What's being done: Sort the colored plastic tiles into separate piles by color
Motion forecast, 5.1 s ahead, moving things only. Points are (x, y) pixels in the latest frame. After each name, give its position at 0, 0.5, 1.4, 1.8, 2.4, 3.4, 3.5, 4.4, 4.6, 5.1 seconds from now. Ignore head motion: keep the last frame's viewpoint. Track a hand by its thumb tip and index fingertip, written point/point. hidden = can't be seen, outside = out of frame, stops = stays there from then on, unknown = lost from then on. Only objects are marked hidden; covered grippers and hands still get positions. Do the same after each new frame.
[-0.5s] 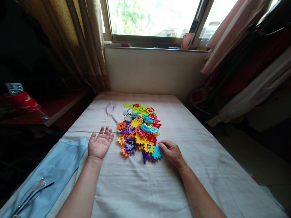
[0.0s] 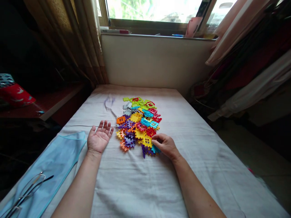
solid blue tile: (155, 148) (151, 147) (151, 146) (149, 140) (170, 127) (173, 126) stops
blue window tile: (154, 124) (154, 124) (154, 124) (154, 124) (154, 124) (154, 124) (154, 124) (152, 125) (153, 125) (172, 123)
yellow window tile: (147, 141) (139, 141) stops
right hand: (152, 140)/(151, 140) (156, 143)/(154, 139) (154, 151)/(148, 141) (153, 141)/(149, 142) (174, 124)/(173, 124) (161, 125)/(160, 121) (156, 127)/(156, 122) (154, 129)/(155, 123) (155, 129)/(154, 125) (173, 125)/(175, 121)

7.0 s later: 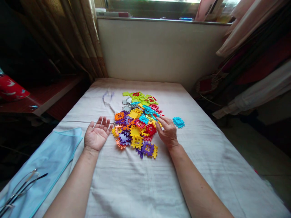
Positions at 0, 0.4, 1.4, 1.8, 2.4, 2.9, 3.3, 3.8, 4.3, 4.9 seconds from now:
blue cutout tile: (156, 116) (180, 119) (181, 121) (181, 121) (181, 121) hidden hidden hidden hidden hidden
blue arch tile: (144, 119) (144, 119) (144, 119) (144, 119) (145, 119) (171, 117) (179, 121) stops
yellow window tile: (137, 142) (137, 142) (137, 142) (137, 142) (137, 142) (137, 142) (137, 142) (137, 142) (137, 142) (148, 154)
purple arch tile: (148, 148) (148, 148) (148, 148) (148, 148) (148, 148) (148, 148) (148, 148) (148, 148) (152, 153) (157, 158)
right hand: (157, 122)/(155, 119) (183, 120)/(182, 119) (181, 121)/(179, 119) (144, 124)/(144, 121) (146, 122)/(144, 121) (175, 115)/(175, 114) (184, 119)/(184, 118) (143, 109)/(144, 104) (117, 122)/(121, 112) (135, 133)/(134, 129)

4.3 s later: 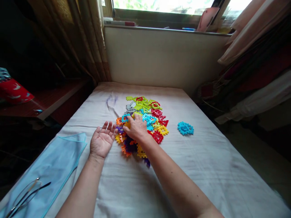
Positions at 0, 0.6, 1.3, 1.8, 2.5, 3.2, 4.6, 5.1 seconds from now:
blue plastic tile: (148, 124) (148, 124) (146, 122) (159, 117) (183, 126) (187, 126) hidden hidden
blue open frame tile: (150, 119) (150, 119) (150, 119) (150, 119) (150, 119) (150, 119) (179, 120) (181, 123)
yellow window tile: (142, 152) (155, 162) (163, 174) stops
purple arch tile: (158, 160) (164, 166) stops
right hand: (123, 128)/(126, 118) (141, 140)/(140, 135) (145, 125)/(142, 118) (162, 119)/(158, 116) (186, 125)/(185, 121) (166, 122)/(163, 118) (185, 120)/(185, 116) (186, 120)/(185, 118)

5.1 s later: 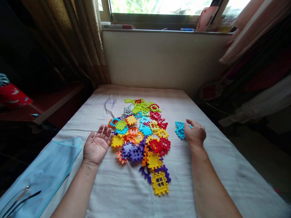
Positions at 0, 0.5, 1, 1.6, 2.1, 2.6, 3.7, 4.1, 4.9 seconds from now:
solid blue tile: (146, 131) (146, 131) (144, 128) (169, 123) (179, 127) (179, 127) hidden hidden hidden
solid blue tile: (122, 130) (122, 130) (122, 130) (122, 130) (124, 130) (128, 132) (168, 121) (188, 127) hidden
left hand: (95, 132)/(101, 126) (99, 131)/(104, 127) (112, 135)/(111, 130) (116, 135)/(116, 130) (119, 138)/(119, 132) (121, 141)/(124, 133) (121, 138)/(121, 129) (120, 137)/(120, 129) (116, 128)/(113, 122)
right hand: (186, 123)/(185, 121) (147, 133)/(150, 131) (143, 134)/(149, 129) (172, 123)/(172, 121) (187, 127)/(188, 125) (152, 128)/(149, 126) (171, 122)/(171, 121) (194, 128)/(195, 126) (178, 124)/(176, 123)

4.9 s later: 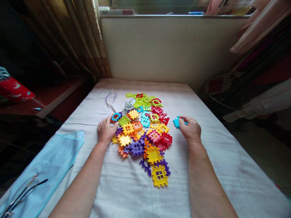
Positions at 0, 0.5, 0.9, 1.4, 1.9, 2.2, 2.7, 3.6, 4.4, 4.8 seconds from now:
blue open frame tile: (116, 117) (116, 117) (128, 117) (142, 124) (183, 122) (190, 122) hidden hidden hidden hidden
blue window tile: (145, 121) (145, 121) (145, 121) (145, 121) (145, 121) (145, 121) (145, 121) (145, 121) (146, 126) (176, 118)
yellow window tile: (160, 176) (160, 176) (160, 176) (160, 176) (160, 176) (160, 177) (152, 158) hidden hidden hidden
solid yellow tile: (154, 155) (154, 155) (154, 155) (154, 155) (154, 155) hidden hidden (117, 132) (104, 131) (104, 131)
orange window tile: hidden hidden hidden (116, 118) (116, 118) (116, 118) (114, 118) (106, 115) stops
left hand: (117, 122)/(114, 116) (116, 122)/(113, 116) (125, 125)/(122, 115) (138, 131)/(137, 120) (141, 133)/(143, 127) (167, 176)/(170, 158) (157, 156)/(157, 148) (142, 160)/(148, 140) (139, 147)/(142, 134) (146, 138)/(145, 130)
right hand: (180, 119)/(179, 118) (172, 119)/(170, 118) (163, 119)/(160, 119) (143, 125)/(143, 118) (188, 121)/(187, 118) (190, 120)/(191, 117) (175, 118)/(173, 116) (149, 128)/(146, 125) (146, 131)/(147, 126) (173, 119)/(176, 116)

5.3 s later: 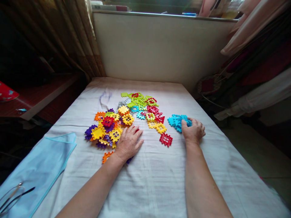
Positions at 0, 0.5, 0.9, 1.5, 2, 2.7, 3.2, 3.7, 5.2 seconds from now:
blue window tile: (141, 115) (141, 115) (141, 115) (141, 115) (141, 115) (138, 115) (165, 110) (183, 119) hidden
blue open frame tile: (135, 109) (135, 109) (135, 109) (135, 109) (135, 109) (135, 109) (135, 109) (135, 109) (137, 117)
red window tile: (166, 140) (158, 140) (146, 140) (147, 147) stops
left hand: (143, 140)/(143, 132) (141, 136)/(142, 130) (143, 138)/(142, 128) (138, 131)/(135, 120) stops
right hand: (185, 120)/(188, 118) (156, 120)/(155, 117) (147, 112)/(145, 110) (137, 123)/(136, 124) (143, 119)/(143, 117) (138, 118)/(141, 116) (165, 113)/(166, 111) (159, 112)/(156, 110) (141, 121)/(142, 120)

